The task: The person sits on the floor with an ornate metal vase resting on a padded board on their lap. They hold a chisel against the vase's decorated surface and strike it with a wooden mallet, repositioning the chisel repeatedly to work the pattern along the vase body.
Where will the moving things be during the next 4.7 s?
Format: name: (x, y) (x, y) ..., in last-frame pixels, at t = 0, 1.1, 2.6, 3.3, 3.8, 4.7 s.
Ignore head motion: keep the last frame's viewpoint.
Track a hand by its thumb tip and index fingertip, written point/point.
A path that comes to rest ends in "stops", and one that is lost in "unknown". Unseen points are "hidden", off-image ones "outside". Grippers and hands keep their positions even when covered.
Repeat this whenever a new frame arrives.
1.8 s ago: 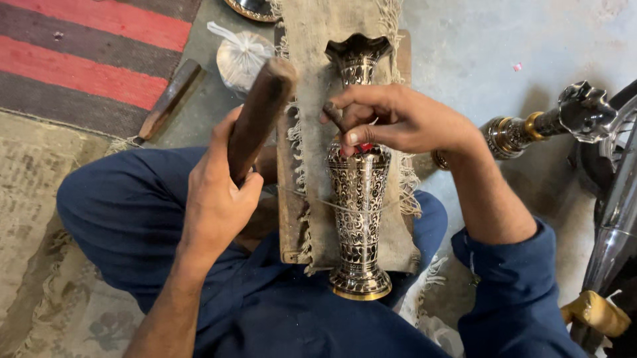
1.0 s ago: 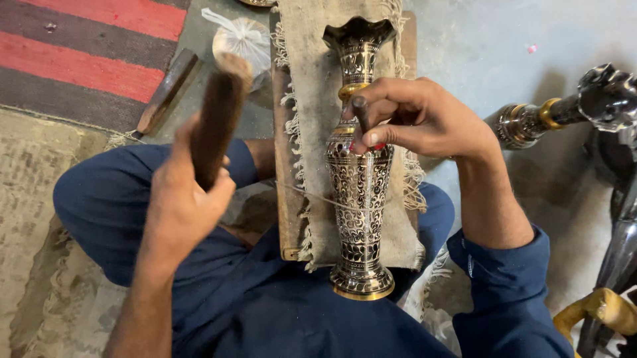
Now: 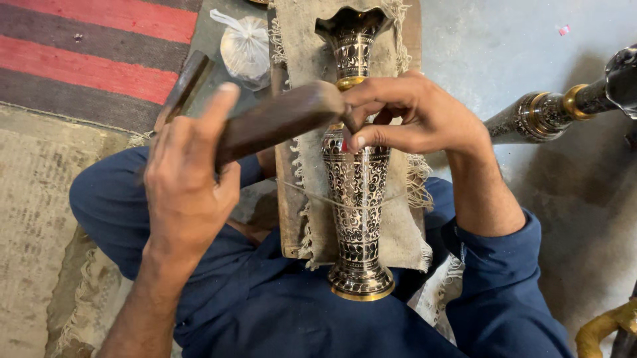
wooden mallet stick: (254, 129) (211, 110) (242, 146) (246, 211) (248, 247) (248, 247)
small metal chisel: (351, 123) (348, 124) (401, 71) (454, 200) (476, 253) (433, 257)
left hand: (229, 159)/(227, 91) (224, 145)/(181, 76) (224, 187)/(221, 131) (381, 146)/(359, 63) (307, 65)/(292, 72) outside/(359, 11)
right hand: (358, 145)/(340, 109) (361, 143)/(336, 115) (384, 98)/(387, 75) outside (471, 255)/(485, 241) (424, 252)/(445, 244)

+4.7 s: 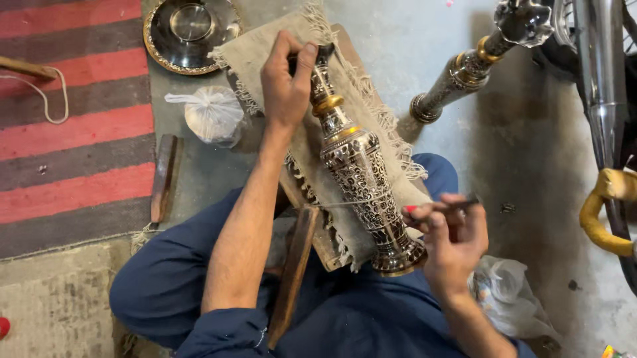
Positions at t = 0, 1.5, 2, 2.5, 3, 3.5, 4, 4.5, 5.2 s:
wooden mallet stick: (294, 275) (282, 77) (288, 80) (321, 63) (303, 78) (304, 64) (310, 50) (266, 102) (260, 233)
small metal chisel: (443, 210) (376, 132) (371, 138) (376, 131) (375, 129) (374, 129) (373, 131) (401, 118) (322, 132)
left hand: (314, 32)/(303, 52) (242, 119)/(284, 48) (257, 90)/(320, 47) (260, 109)/(307, 29) (258, 93)/(315, 50) (265, 88)/(315, 41) (257, 89)/(295, 32) (218, 141)/(240, 79) (284, 262)/(259, 233)
right hand: (434, 210)/(446, 195) (362, 145)/(379, 124) (361, 149)/(373, 122) (363, 143)/(379, 121) (362, 142)/(377, 117) (363, 143)/(375, 118) (362, 144)/(377, 118) (395, 122)/(407, 107) (339, 147)/(310, 128)

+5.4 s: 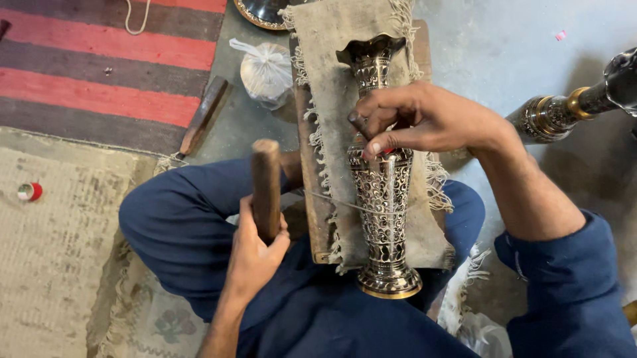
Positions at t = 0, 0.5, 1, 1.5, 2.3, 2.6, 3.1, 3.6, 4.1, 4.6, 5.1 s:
wooden mallet stick: (266, 197) (261, 141) (290, 148) (284, 134) (282, 141) (275, 131) (291, 142) (266, 154) (256, 138) (280, 133) (298, 138)
left hand: (285, 230)/(268, 198) (273, 188)/(247, 131) (268, 183)/(259, 123) (265, 172)/(255, 115) (262, 169)/(259, 113) (272, 170)/(259, 110) (269, 178)/(265, 123) (270, 193)/(253, 144) (273, 173)/(248, 121) (269, 165)/(277, 114) (262, 160)/(270, 109)
right hand: (374, 149)/(358, 126) (372, 148)/(357, 122) (373, 148)/(355, 123) (376, 150)/(358, 126) (382, 144)/(359, 124) (374, 138)/(348, 113) (368, 149)/(342, 133) (390, 151)/(362, 118) (379, 154)/(362, 119) (377, 156)/(358, 122) (379, 159)/(360, 129)

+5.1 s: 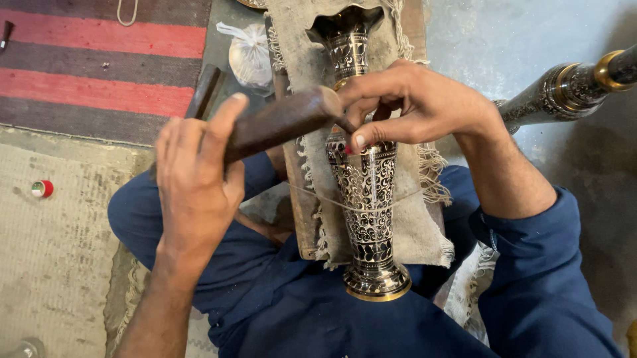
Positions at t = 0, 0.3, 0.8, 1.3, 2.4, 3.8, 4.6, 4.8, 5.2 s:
wooden mallet stick: (261, 129) (248, 123) (227, 114) (244, 121) (278, 233) (285, 252) (254, 186) (244, 131) (232, 70)
small metal chisel: (347, 125) (345, 124) (347, 122) (333, 120) (419, 118) (496, 190) (408, 135) (401, 138) (402, 139)
left hand: (232, 154)/(224, 98) (231, 147)/(213, 91) (233, 146)/(210, 89) (248, 160)/(225, 100) (271, 270)/(278, 230) outside/(361, 9) (263, 232)/(262, 208) (260, 176)/(253, 136) (229, 88)/(263, 23)
right hand: (359, 148)/(336, 115) (360, 146)/(334, 112) (364, 142)/(343, 124) (357, 135)/(317, 112) (394, 138)/(393, 122) (492, 193)/(504, 179) (389, 146)/(412, 110) (389, 150)/(418, 117) (387, 150)/(418, 122)

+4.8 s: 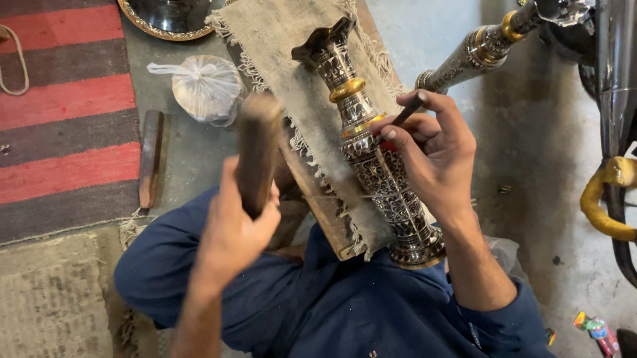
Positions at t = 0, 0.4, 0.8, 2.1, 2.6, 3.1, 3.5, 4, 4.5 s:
wooden mallet stick: (257, 157) (286, 93) (321, 77) (328, 60) (287, 69) (344, 54) (311, 60) (275, 70) (259, 202)
small metal chisel: (400, 118) (399, 120) (404, 118) (406, 114) (403, 114) (401, 114) (397, 113) (410, 112) (361, 108)
left hand: (274, 199)/(255, 162) (253, 116)/(294, 45) (280, 119)/(325, 16) (273, 101)/(307, 23) (271, 81)/(326, 22) (278, 81)/(321, 13) (263, 74)/(311, 24) (237, 87)/(281, 26) (292, 229)/(271, 189)
right hand: (392, 132)/(410, 97) (387, 134)/(409, 102) (393, 130)/(416, 101) (389, 127)/(414, 101) (389, 127)/(414, 101) (386, 127)/(405, 103) (383, 128)/(401, 99) (402, 122)/(419, 97) (377, 128)/(352, 96)

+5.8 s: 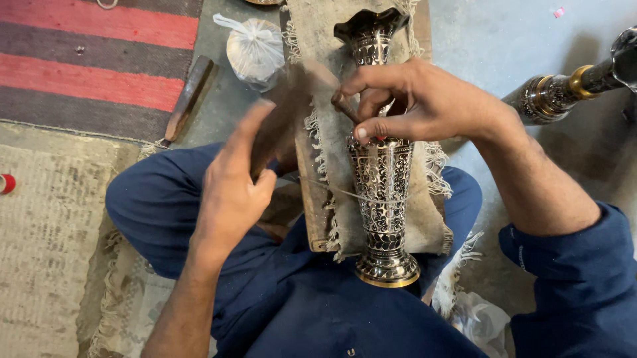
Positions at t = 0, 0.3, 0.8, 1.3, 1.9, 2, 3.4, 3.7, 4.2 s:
wooden mallet stick: (281, 119) (272, 120) (268, 119) (274, 119) (270, 113) (261, 112) (283, 127) (239, 124) (284, 123)
left hand: (265, 165)/(256, 98) (262, 161)/(240, 98) (257, 161)/(248, 101) (261, 152)/(242, 91) (273, 156)/(252, 94) (275, 159)/(250, 100) (264, 163)/(256, 97) (253, 155)/(240, 98) (256, 154)/(251, 99)
right hand: (361, 136)/(340, 97) (362, 136)/(339, 100) (366, 141)/(340, 108) (370, 135)/(343, 109) (368, 124)/(335, 91) (367, 127)/(330, 90) (375, 140)/(348, 107) (376, 142)/(348, 107) (375, 144)/(348, 116)

